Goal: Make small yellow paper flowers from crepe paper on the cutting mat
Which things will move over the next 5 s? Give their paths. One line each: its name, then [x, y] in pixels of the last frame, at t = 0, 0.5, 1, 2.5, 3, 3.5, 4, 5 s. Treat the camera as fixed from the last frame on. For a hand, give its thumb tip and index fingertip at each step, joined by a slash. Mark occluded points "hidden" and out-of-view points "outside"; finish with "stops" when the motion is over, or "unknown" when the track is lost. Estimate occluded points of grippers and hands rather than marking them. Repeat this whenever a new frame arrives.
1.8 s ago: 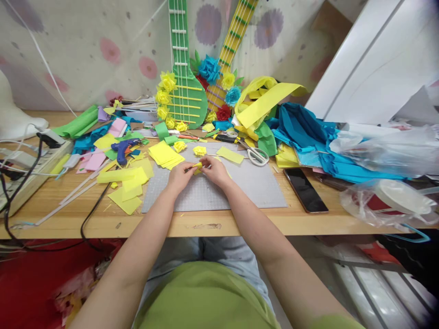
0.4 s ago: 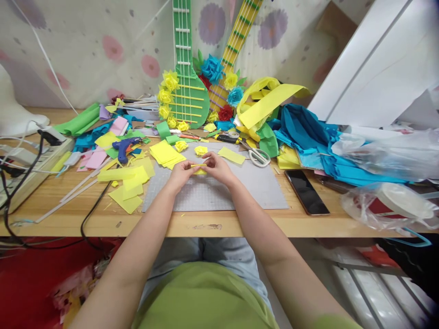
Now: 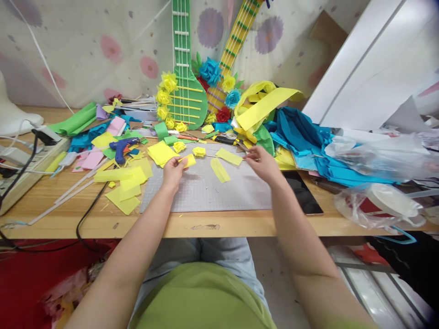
right hand: [247, 161]/[247, 155] [298, 189]/[298, 184] [290, 191]/[307, 177] [308, 196]/[296, 190] [312, 195]/[303, 192] [312, 198]/[304, 196] [308, 192]/[303, 187] [277, 176]/[274, 172]

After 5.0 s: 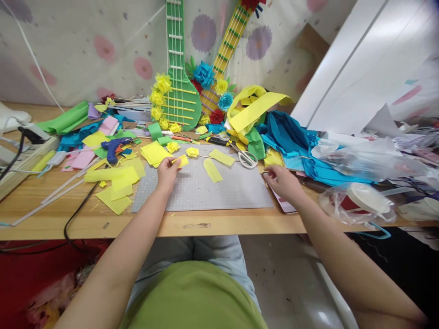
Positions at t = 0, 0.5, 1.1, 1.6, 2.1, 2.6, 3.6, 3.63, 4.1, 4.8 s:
white-handled scissors: [244, 157] [241, 155] [239, 142] [188, 146] [190, 148] [197, 168] stops
small folded yellow crepe paper: [182, 162] [183, 162] [183, 162] [181, 162] [180, 162] [170, 158] [174, 159] [174, 159] [174, 159] [177, 161]
left hand: [181, 159]/[177, 159] [183, 159]/[179, 160] [183, 158]/[179, 159] [181, 158]/[178, 159] [182, 159]/[179, 158] [169, 153]/[168, 153] [173, 154]/[172, 154] [173, 154]/[172, 154] [172, 154]/[172, 153] [176, 156]/[175, 156]
right hand: [266, 176]/[264, 172] [246, 159]/[250, 156] [237, 151]/[245, 148] [181, 155]/[186, 150] [180, 157]/[187, 150] [192, 175]/[200, 167] [188, 176]/[197, 173] stops

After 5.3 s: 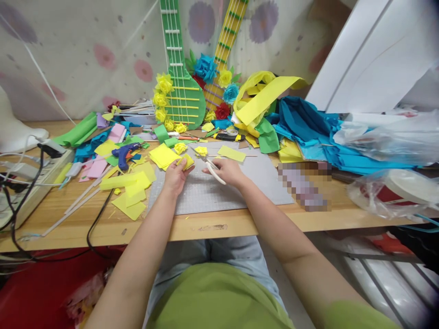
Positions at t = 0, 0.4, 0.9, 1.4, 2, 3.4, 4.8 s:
white-handled scissors: [209, 166] [211, 160] [218, 153] [217, 154] [215, 152] [202, 170] [214, 170]
small folded yellow crepe paper: [187, 162] [199, 172] [198, 160] [198, 163] [196, 161] [187, 159] [189, 163]
left hand: [188, 159]/[186, 160] [206, 173]/[201, 174] [202, 163]/[202, 161] [204, 166]/[201, 168] [202, 163]/[200, 164] [185, 157]/[186, 155] [193, 163]/[192, 160]
right hand: [203, 170]/[213, 173] [203, 174]/[209, 168] [203, 160]/[212, 157] [203, 163]/[212, 159] [202, 161]/[210, 158] [195, 180]/[206, 177] [212, 180]/[219, 177]

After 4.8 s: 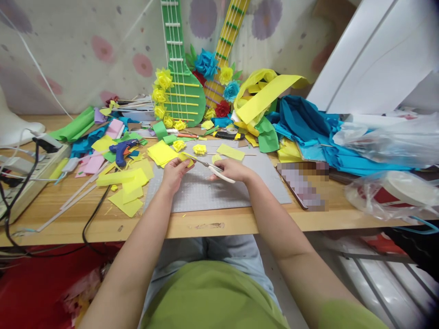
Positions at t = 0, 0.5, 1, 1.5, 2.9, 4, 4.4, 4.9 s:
white-handled scissors: [212, 168] [211, 169] [215, 165] [202, 160] [205, 152] [211, 159] [206, 169] [205, 167]
left hand: [192, 161]/[190, 158] [195, 163]/[195, 161] [197, 165]/[196, 164] [192, 163]/[189, 161] [193, 156]/[196, 160] [189, 156]/[187, 158] [185, 154]/[184, 155] [189, 156]/[187, 156]
right hand: [210, 179]/[217, 175] [209, 178]/[216, 175] [211, 172]/[219, 172] [192, 160]/[194, 165] [201, 159]/[204, 155] [203, 162]/[210, 161] [201, 178]/[210, 173] [200, 175]/[210, 172]

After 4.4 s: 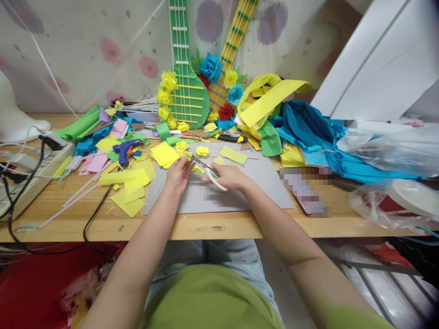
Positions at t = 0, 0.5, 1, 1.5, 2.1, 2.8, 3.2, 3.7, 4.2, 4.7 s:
white-handled scissors: [208, 171] [207, 169] [211, 170] [216, 170] [214, 171] [216, 171] [218, 173] [221, 159] [211, 157] [210, 156]
small folded yellow crepe paper: [189, 156] [190, 158] [192, 160] [193, 161] [196, 161] [197, 162] [197, 164] [199, 165] stops
left hand: [188, 156]/[187, 156] [192, 157]/[190, 158] [194, 160]/[192, 160] [196, 163]/[195, 163] [200, 164]/[199, 164] [200, 166]/[199, 166] [201, 167]/[200, 168] [201, 166]/[199, 167] [202, 165]/[199, 166] [205, 166]/[203, 166]
right hand: [204, 180]/[212, 175] [202, 177]/[212, 174] [209, 178]/[218, 177] [213, 181]/[222, 178] [211, 181]/[219, 176] [213, 182]/[223, 178] [215, 182]/[224, 179] [214, 168]/[220, 167] [208, 167]/[211, 162] [203, 167]/[208, 160]

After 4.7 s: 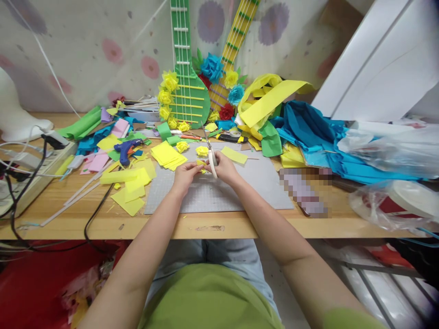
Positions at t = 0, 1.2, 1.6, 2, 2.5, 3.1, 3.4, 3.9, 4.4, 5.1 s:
white-handled scissors: [211, 156] [229, 148] [245, 144] [241, 148] stops
small folded yellow crepe paper: [202, 164] [180, 158] [180, 162] [183, 166] stops
bunch of yellow paper scraps: [204, 172] [204, 172] [204, 172] [204, 172] [204, 172] [204, 172] [204, 172] [204, 167] [204, 171] [141, 153]
left hand: [205, 166]/[203, 165] [181, 151]/[172, 151] [180, 149]/[171, 145] [181, 162]/[186, 154] [183, 167]/[190, 160] [185, 166]/[190, 158] [187, 168]/[189, 158] [197, 173]/[207, 164] [197, 172]/[201, 174] [141, 152]/[142, 149]
right hand: [203, 167]/[208, 160] [221, 161]/[224, 155] [239, 156]/[242, 152] stops

